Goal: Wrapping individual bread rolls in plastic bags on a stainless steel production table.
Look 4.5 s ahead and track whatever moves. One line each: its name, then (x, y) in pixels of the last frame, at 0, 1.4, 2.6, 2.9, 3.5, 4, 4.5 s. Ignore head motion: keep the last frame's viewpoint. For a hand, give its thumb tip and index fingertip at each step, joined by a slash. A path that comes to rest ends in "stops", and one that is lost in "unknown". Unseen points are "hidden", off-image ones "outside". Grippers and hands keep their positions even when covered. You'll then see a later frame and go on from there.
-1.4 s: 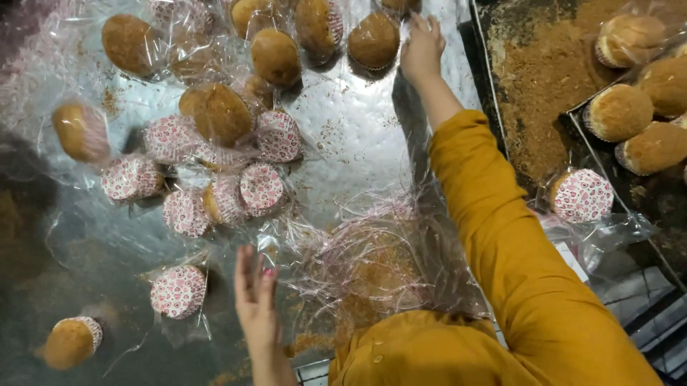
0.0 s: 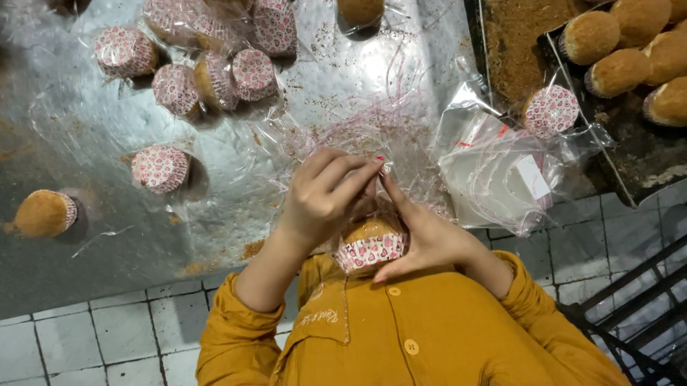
bagged bread roll in heart-patterned cup: (370, 242) (359, 183) (148, 49) (139, 51) stops
bagged bread roll in heart-patterned cup: (360, 11) (360, 11) (360, 11) (358, 19) (375, 217) (374, 255) (392, 224)
left hand: (375, 173)/(375, 167) (325, 169)/(334, 172) (201, 120)/(168, 111) (309, 151)/(281, 124) (355, 202)/(344, 169) (387, 197)/(387, 189) (158, 176)/(135, 162)
right hand: (375, 286)/(377, 166) (393, 173)/(388, 167) outside/(405, 10) (369, 15)/(375, 20) (381, 218)/(397, 145) (378, 284)/(393, 187) (396, 236)/(428, 161)

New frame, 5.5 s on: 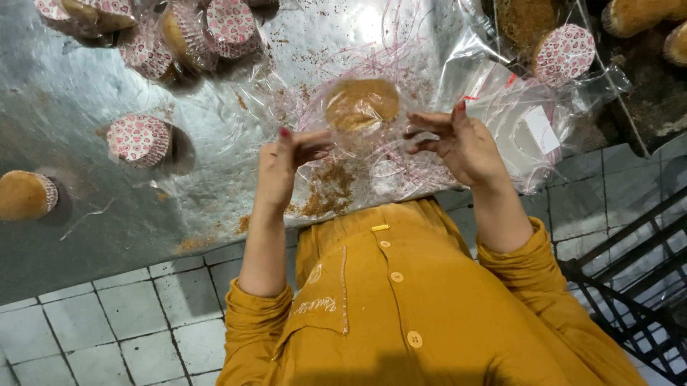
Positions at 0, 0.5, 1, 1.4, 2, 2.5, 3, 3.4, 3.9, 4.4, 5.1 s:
bagged bread roll in heart-patterned cup: (363, 109) (359, 150) (356, 166) (85, 30) outside outside outside outside hidden hidden hidden
left hand: (292, 128)/(326, 135) (335, 157)/(325, 132) (357, 179)/(365, 128) (77, 81)/(92, 55) (296, 135)/(297, 118) (343, 9)/outside (349, 156)/(328, 63) (371, 112)/(377, 83) (339, 95)/(348, 94) (406, 120)/(399, 107) (57, 107)/(50, 64)
right hand: (446, 116)/(414, 116) (389, 149)/(388, 124) (374, 155)/(372, 144) (349, 2)/outside outside (369, 52)/(370, 50) (405, 170)/(411, 55) (425, 173)/(400, 105) (389, 223)/(398, 109) (403, 256)/(409, 111) (423, 188)/(430, 75)

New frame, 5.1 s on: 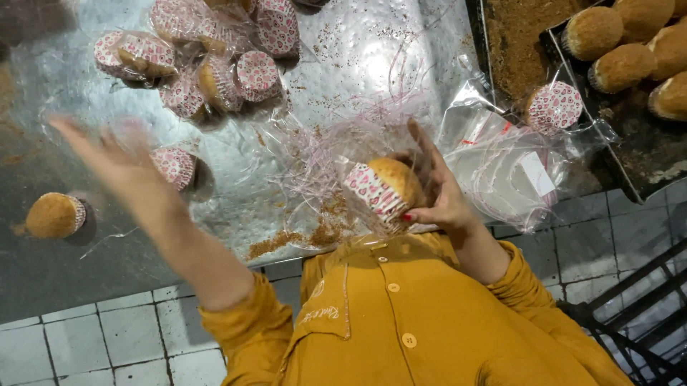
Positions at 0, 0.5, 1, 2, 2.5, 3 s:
bagged bread roll in heart-patterned cup: (384, 191) (375, 182) (367, 175) (371, 179) (385, 177) (381, 182)
left hand: (104, 141)/(103, 108) (370, 200)/(331, 137) (372, 197)/(340, 157) (332, 167)/(338, 144) (329, 180)/(334, 148) (349, 171)/(355, 152)
right hand: (404, 217)/(412, 121) (442, 175)/(460, 88) (387, 196)/(372, 150) (382, 189)/(405, 113) (429, 171)/(418, 168) (430, 150)/(419, 137)

